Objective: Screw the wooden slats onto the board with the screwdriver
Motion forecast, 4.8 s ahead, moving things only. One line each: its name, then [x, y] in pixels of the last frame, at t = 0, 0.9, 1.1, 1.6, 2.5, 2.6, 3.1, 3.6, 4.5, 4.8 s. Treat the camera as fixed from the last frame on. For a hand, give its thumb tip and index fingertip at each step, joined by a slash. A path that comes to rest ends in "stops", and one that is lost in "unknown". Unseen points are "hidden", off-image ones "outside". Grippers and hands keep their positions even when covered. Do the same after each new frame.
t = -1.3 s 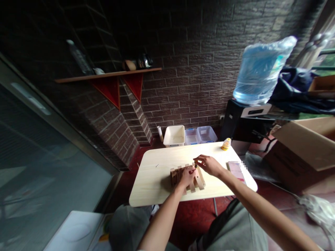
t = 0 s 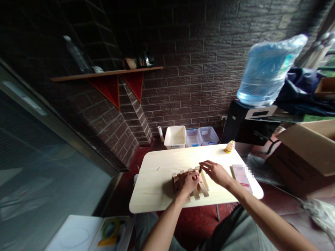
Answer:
right hand: [204, 168]/[198, 164] [203, 170]/[200, 170] [204, 171]/[201, 169] [201, 172]/[203, 173] [202, 171]/[201, 169] [202, 172]/[201, 169] [202, 171]/[202, 169] [203, 172]/[201, 169] [199, 168]/[198, 167] [199, 169]/[197, 170]

